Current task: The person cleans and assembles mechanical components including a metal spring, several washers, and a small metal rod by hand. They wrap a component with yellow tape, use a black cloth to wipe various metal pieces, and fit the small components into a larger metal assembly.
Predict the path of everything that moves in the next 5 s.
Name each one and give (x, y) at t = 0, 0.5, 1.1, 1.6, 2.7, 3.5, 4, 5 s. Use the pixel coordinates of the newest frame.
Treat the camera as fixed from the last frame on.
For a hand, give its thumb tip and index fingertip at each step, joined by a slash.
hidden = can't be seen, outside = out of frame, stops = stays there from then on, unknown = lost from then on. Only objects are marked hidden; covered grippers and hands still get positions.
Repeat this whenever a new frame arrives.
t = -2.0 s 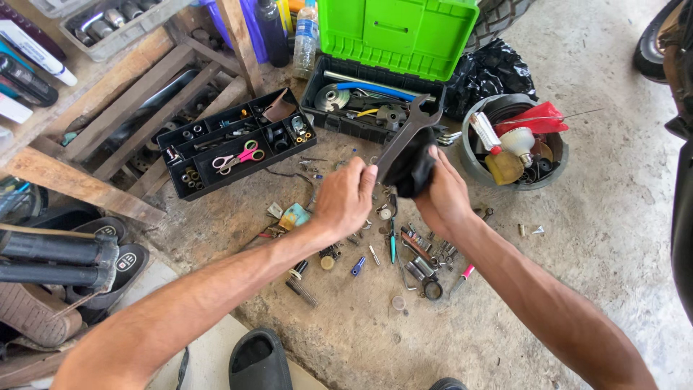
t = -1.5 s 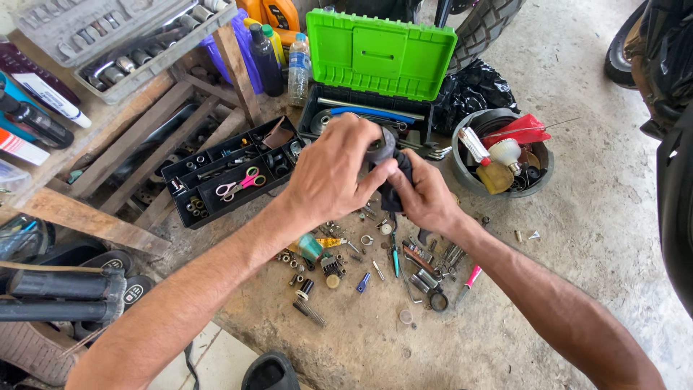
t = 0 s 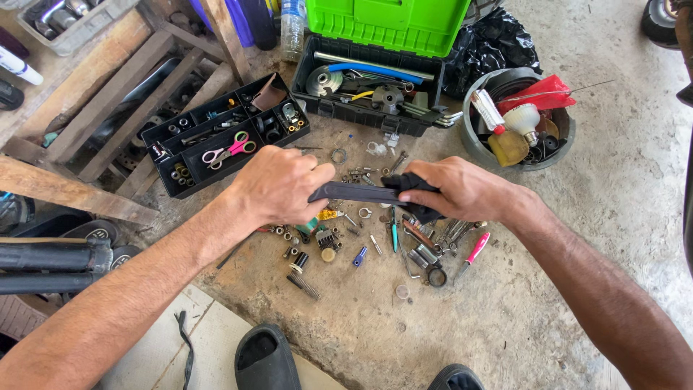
large dark open-end wrench: (352, 193) (330, 180) (334, 182) (323, 161) (378, 97) (375, 99) (374, 93) (372, 84)
black cloth: (417, 195) (437, 194) (429, 220) stops
left hand: (324, 198)/(310, 183) (295, 191)/(288, 172) (300, 187)/(296, 168) (283, 155)/(279, 137) (347, 92)/(342, 86) (342, 101)/(345, 99) (343, 101)/(347, 97) (316, 109)/(314, 101)
right hand: (403, 200)/(409, 188) (431, 196)/(440, 189) (416, 181)/(408, 167) (377, 181)/(377, 180) (411, 107)/(415, 103) (411, 113)/(405, 110) (408, 109)/(407, 107) (381, 157)/(379, 139)

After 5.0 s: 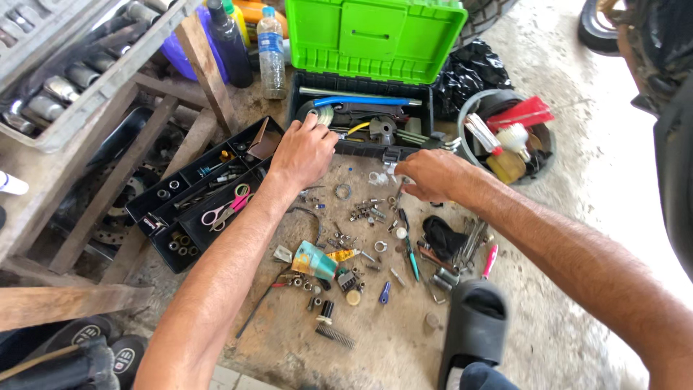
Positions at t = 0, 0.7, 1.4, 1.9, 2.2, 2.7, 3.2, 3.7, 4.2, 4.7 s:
tiny metal pin: hidden hidden hidden (382, 202) (435, 210) (424, 246) (371, 225) (324, 179) (304, 161) hidden
left hand: (331, 151)/(328, 143) (350, 194)/(347, 193) (336, 237)/(338, 230) (381, 207)/(381, 200) (440, 213)/(441, 205) (427, 256)/(427, 246) (362, 247)/(358, 232) (299, 206)/(292, 193) (289, 203)/(282, 194) (292, 206)/(285, 196)
right hand: (404, 193)/(397, 173) (415, 219)/(409, 204) (446, 233)/(441, 220) (449, 226)/(442, 214) (453, 201)/(435, 206) (428, 246)/(424, 255) (378, 229)/(376, 225) (328, 181)/(327, 174) (306, 165)/(306, 158) (308, 160)/(310, 156)

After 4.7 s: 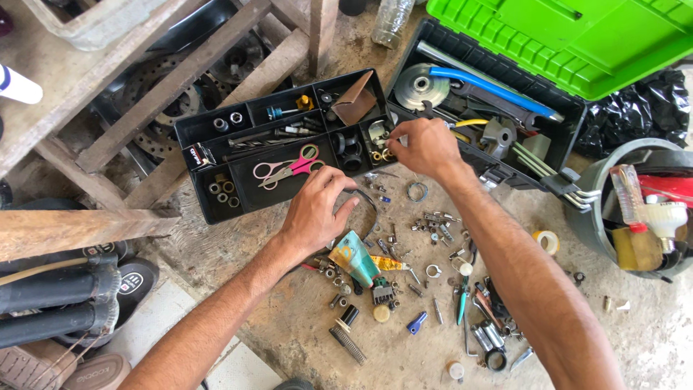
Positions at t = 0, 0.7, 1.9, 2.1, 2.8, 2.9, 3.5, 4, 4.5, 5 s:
small metal fitting with white tip: hidden hidden (432, 233) (431, 234) (514, 349) (510, 347) (550, 387) (538, 377) (464, 320) (409, 233)
left hand: (355, 204)/(351, 188) (390, 244)/(387, 228) (390, 261)/(385, 244) (414, 262)/(415, 244) (523, 386)/(549, 385) (522, 389)/(550, 388) outside outside (468, 339)/(473, 338) (407, 259)/(403, 244)
right hand: (390, 146)/(393, 141) (448, 203)/(451, 195) (417, 231)/(419, 223) (437, 234)/(432, 229) (511, 346)/(496, 313) (510, 338)/(498, 308) (593, 384)/(546, 351) (550, 356)/(530, 347) (464, 314)/(447, 290) (418, 239)/(409, 224)

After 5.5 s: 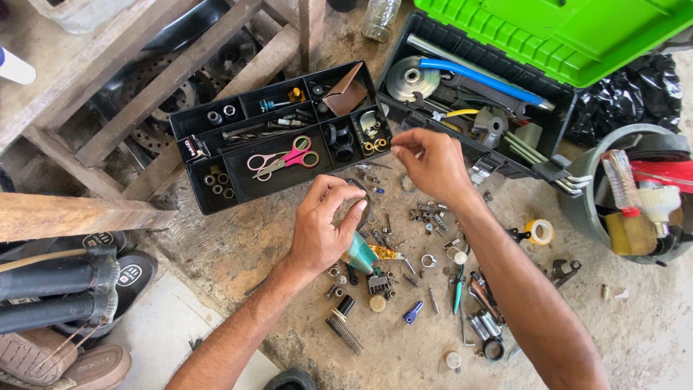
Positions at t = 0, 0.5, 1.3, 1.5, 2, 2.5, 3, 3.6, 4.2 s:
small metal fitting with white tip: (392, 147) (379, 126) hidden hidden hidden hidden hidden hidden hidden
teal and yellow packet: (360, 253) (360, 253) (360, 253) (360, 253) (347, 238) (400, 210) (547, 204) outside (591, 179)
left hand: (364, 206)/(361, 194) (357, 203)/(355, 192) (359, 216)/(359, 208) (352, 215)/(350, 209) (347, 225)/(345, 218) (381, 241)/(384, 229) (526, 275)/(606, 202) outside (557, 201)/(571, 182)
right hand: (396, 151)/(397, 143) (383, 133)/(383, 129) (402, 153)/(405, 146) (399, 194)/(401, 191) (353, 269)/(364, 252) (412, 248)/(423, 228) (581, 263)/(590, 218) outside/(680, 171) (581, 335)/(550, 312)

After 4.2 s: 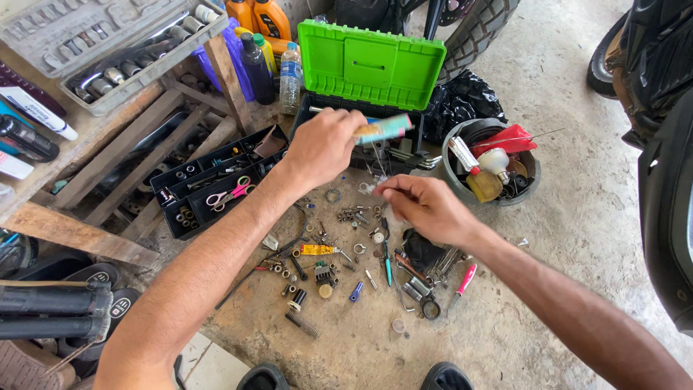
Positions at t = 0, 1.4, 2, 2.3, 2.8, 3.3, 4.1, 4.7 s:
teal and yellow packet: (382, 129) (378, 103) (417, 174) (424, 147) (394, 112) (417, 198) (413, 179) (373, 102)
left hand: (355, 137)/(357, 127) (354, 112)/(359, 103) (380, 169)/(400, 155) (385, 152)/(403, 135) (364, 118)/(367, 110) (389, 189)/(401, 182) (391, 171)/(400, 163) (356, 108)/(359, 109)
right hand: (386, 197)/(376, 196) (413, 182)/(404, 170) (426, 156)/(423, 154) (436, 127)/(420, 136) (407, 174)/(393, 165) (421, 174)/(412, 167) (457, 119)/(427, 118) (401, 195)/(390, 191)

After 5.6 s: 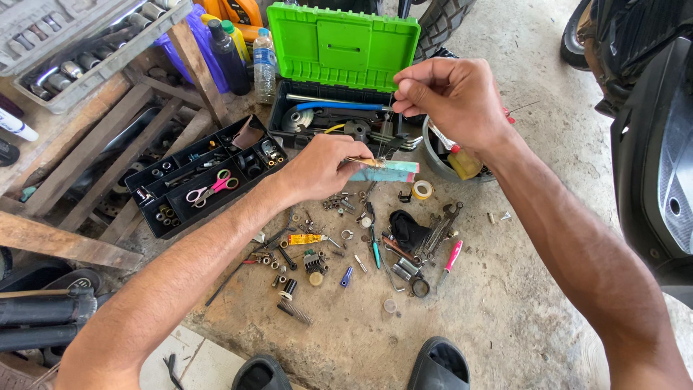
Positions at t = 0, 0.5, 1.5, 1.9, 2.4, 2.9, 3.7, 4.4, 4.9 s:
teal and yellow packet: (383, 170) (387, 132) (562, 36) (580, 43) (508, 119) (481, 129) stops
small clear bottle with red cap: (444, 136) (444, 136) (444, 136) (444, 136) (444, 136) (444, 136) (430, 122) stops
left hand: (361, 168)/(368, 161) (370, 135)/(371, 132) (460, 104)/(472, 69) (474, 112)/(478, 87) (464, 160)/(468, 140) (460, 166)/(462, 149) (456, 164)/(451, 157) (407, 166)/(402, 158) (378, 179)/(374, 170)
right hand: (405, 84)/(398, 82) (419, 144)/(409, 139) (605, 15)/(599, 9) (593, 47)/(595, 35) (508, 133)/(514, 130) (486, 143)/(480, 139) (497, 125)/(502, 122) (436, 166)/(436, 154) (417, 206)/(412, 196)

